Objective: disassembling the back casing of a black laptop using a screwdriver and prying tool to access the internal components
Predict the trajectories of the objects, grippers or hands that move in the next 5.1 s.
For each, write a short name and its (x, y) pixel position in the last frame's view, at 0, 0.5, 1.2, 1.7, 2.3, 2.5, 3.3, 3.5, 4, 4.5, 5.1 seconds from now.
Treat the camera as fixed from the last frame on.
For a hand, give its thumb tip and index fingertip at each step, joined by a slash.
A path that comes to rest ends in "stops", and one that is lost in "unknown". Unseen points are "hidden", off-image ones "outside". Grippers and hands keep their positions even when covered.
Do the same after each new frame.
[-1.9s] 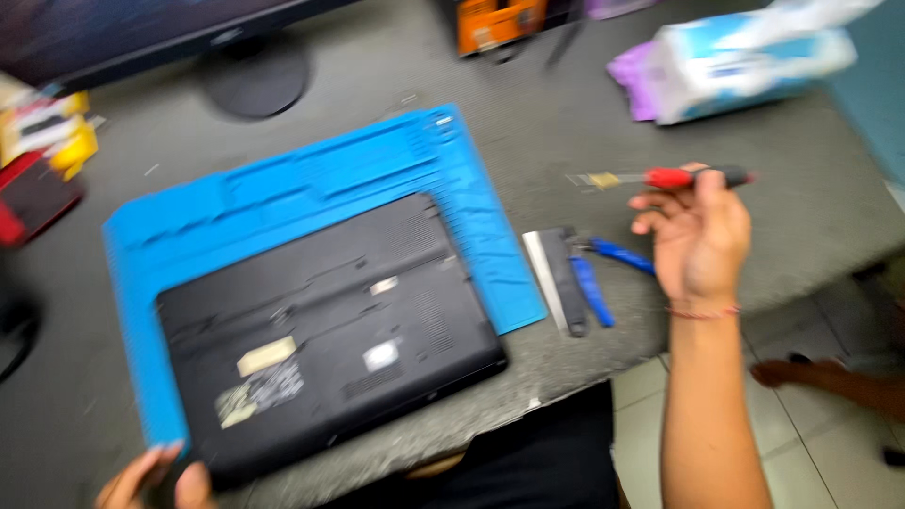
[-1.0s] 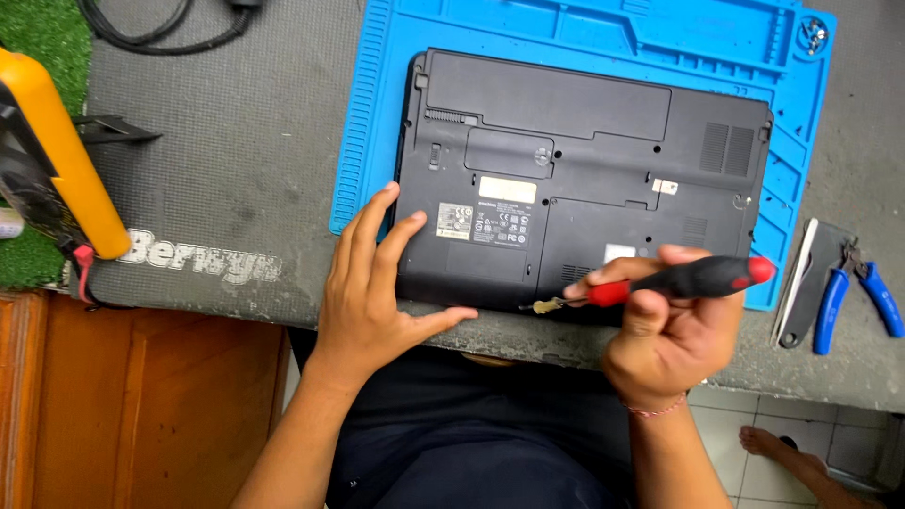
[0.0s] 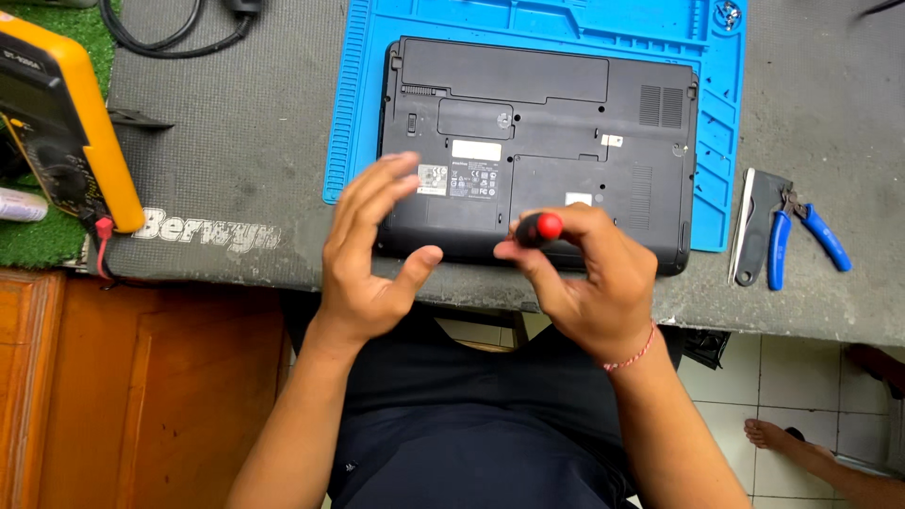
red and black screwdriver: (534, 230) (539, 258) (551, 240) (534, 254) (520, 259) (519, 242) (520, 257) (547, 225) (618, 217) (604, 223) (621, 224)
left hand: (436, 246)/(416, 183) (529, 242)/(568, 249) (585, 283)/(610, 240) (602, 291)/(508, 258) (596, 310)/(501, 252) (571, 283)/(603, 229) (596, 302)/(580, 219) (569, 284)/(581, 170) (499, 276)/(498, 245) (497, 234)/(501, 231) (532, 238)/(532, 231)
right hand: (503, 242)/(535, 231) (531, 252)/(516, 251) (547, 254)/(540, 218) (497, 284)/(524, 231) (489, 270)/(510, 244) (524, 255)/(521, 226) (504, 265)/(515, 250) (537, 253)/(533, 208) (647, 218)/(665, 179) (616, 228)/(644, 194) (639, 225)/(652, 212)

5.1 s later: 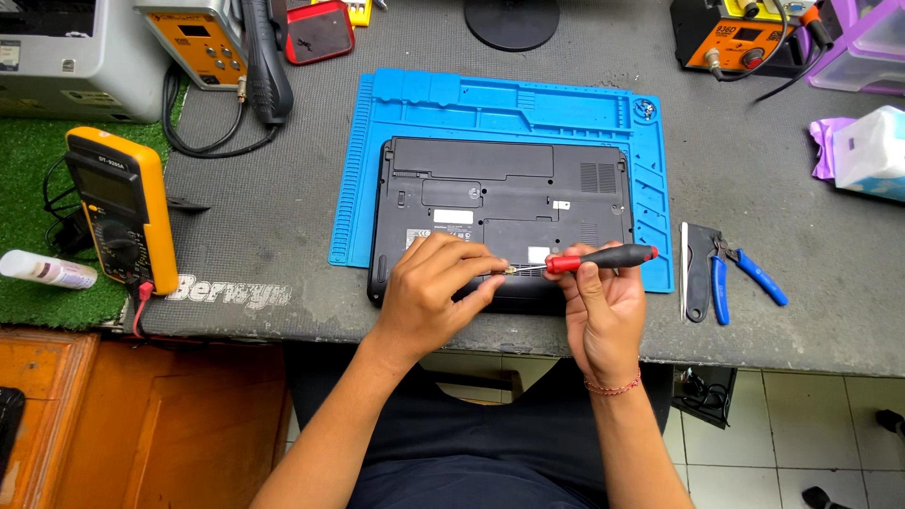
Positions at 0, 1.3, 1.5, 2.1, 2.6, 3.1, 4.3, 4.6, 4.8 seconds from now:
red and black screwdriver: (571, 262) (637, 302) (631, 306) (606, 272) (620, 280) (635, 289) (623, 279) (621, 279) (674, 275)
left hand: (500, 274)/(499, 268) (463, 264)/(454, 243) (489, 261)/(485, 237) (612, 276)/(646, 278) (694, 310)/(679, 282) (722, 347)/(706, 255) (643, 302)/(682, 256) (661, 347)/(634, 243) (587, 262)/(602, 249)
right hand: (589, 264)/(600, 254) (602, 293)/(648, 282) (589, 292)/(609, 295) (602, 293)/(598, 283) (595, 298)/(608, 278) (609, 302)/(621, 298) (616, 302)/(611, 282) (595, 294)/(603, 274) (657, 281)/(675, 248)

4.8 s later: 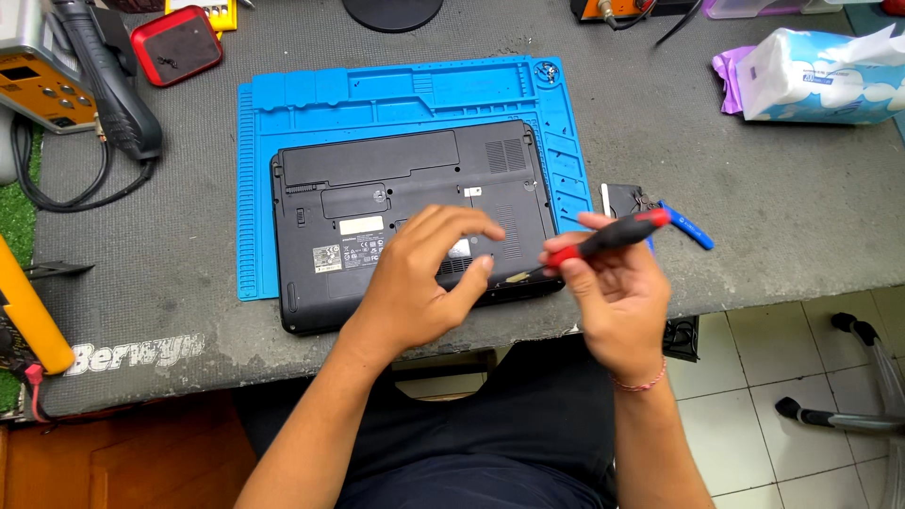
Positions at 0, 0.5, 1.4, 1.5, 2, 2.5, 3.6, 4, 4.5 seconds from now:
red and black screwdriver: (583, 250) (603, 245) (555, 256) (541, 256) (346, 265) (282, 296) (242, 323) (223, 336) (218, 337)
left hand: (486, 259)/(499, 242) (486, 275)/(484, 275) (475, 291)/(471, 281) (464, 297)/(452, 281) (229, 304)/(223, 291) (222, 307)/(221, 292) (162, 354)/(195, 315) (264, 350)/(154, 367) (253, 351)/(203, 310)
right hand: (567, 260)/(580, 222) (608, 247)/(626, 220) (571, 245)/(576, 238) (555, 244)/(560, 237) (327, 292)/(335, 236) (267, 321)/(272, 285) (277, 320)/(254, 320) (256, 326)/(251, 329) (245, 356)/(222, 325)

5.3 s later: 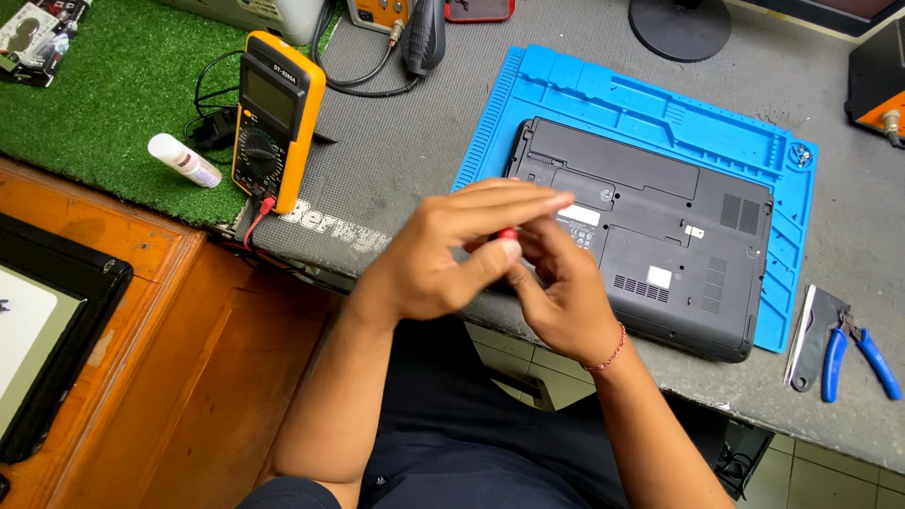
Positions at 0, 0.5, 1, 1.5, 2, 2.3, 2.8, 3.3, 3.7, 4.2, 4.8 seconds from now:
red and black screwdriver: (506, 238) (509, 238) (523, 233) (727, 287) (887, 367) (887, 368) (848, 364) (877, 362) outside (900, 383) hidden
left hand: (518, 243)/(562, 201) (515, 240)/(549, 219) (497, 219)/(502, 184) (542, 251)/(555, 239) (691, 326)/(703, 314) (691, 322)/(698, 312) (743, 318)/(766, 296) outside outside outside outside
right hand: (503, 259)/(502, 209) (501, 259)/(494, 243) (520, 248)/(523, 208) (741, 289)/(764, 270) (866, 367)/outside (857, 366)/outside (810, 356)/(864, 364) (842, 374)/(836, 365) (840, 358)/(875, 353) (840, 374)/(833, 351) (847, 360)/(852, 353)

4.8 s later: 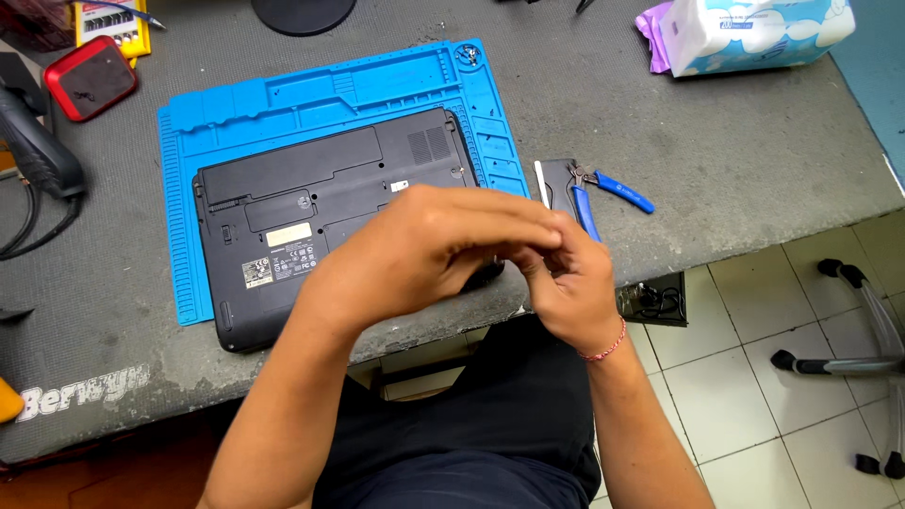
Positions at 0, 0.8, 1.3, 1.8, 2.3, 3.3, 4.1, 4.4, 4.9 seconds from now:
red and black screwdriver: hidden hidden hidden (552, 216) (592, 220) (561, 214) (534, 207) (513, 219) (523, 223)
left hand: (508, 246)/(554, 237) (534, 241)/(540, 226) (519, 222)/(566, 206) (510, 218)/(513, 179) (498, 265)/(497, 240) (441, 254)/(432, 229) (215, 275)/(181, 242) (216, 274)/(188, 238) (229, 274)/(171, 227)
right hand: (514, 243)/(518, 233) (534, 251)/(543, 204) (522, 239)/(531, 200) (534, 231)/(551, 190) (610, 219)/(606, 193) (581, 214)/(589, 187) (542, 207)/(522, 229) (472, 242)/(498, 235) (480, 233)/(510, 234)

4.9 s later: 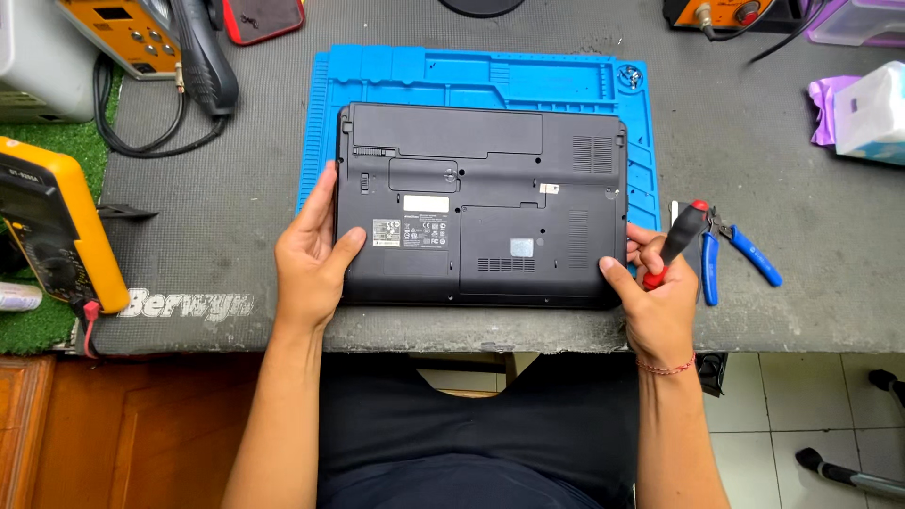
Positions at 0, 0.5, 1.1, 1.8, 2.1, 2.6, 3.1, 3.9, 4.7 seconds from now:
red and black screwdriver: (665, 260) (678, 270) (684, 271) (662, 255) (669, 250) (761, 189) (714, 169) (679, 172) (723, 150)
black laptop: (481, 206) (483, 199) (498, 194) (480, 212) stops
left hand: (364, 231)/(326, 172) (366, 240)/(317, 178) (361, 245)/(326, 192) (376, 250)/(350, 191) (377, 250)/(352, 185) (398, 248)/(386, 220) (427, 261)/(406, 236) (435, 254)/(419, 228) (735, 151)/(743, 145)
right hand: (611, 257)/(646, 267) (623, 267)/(672, 281) (629, 274)/(677, 280) (603, 267)/(649, 269) (615, 263)/(646, 269) (750, 185)/(763, 171) (696, 167)/(701, 165) (673, 182)/(657, 166) (659, 188)/(700, 169)

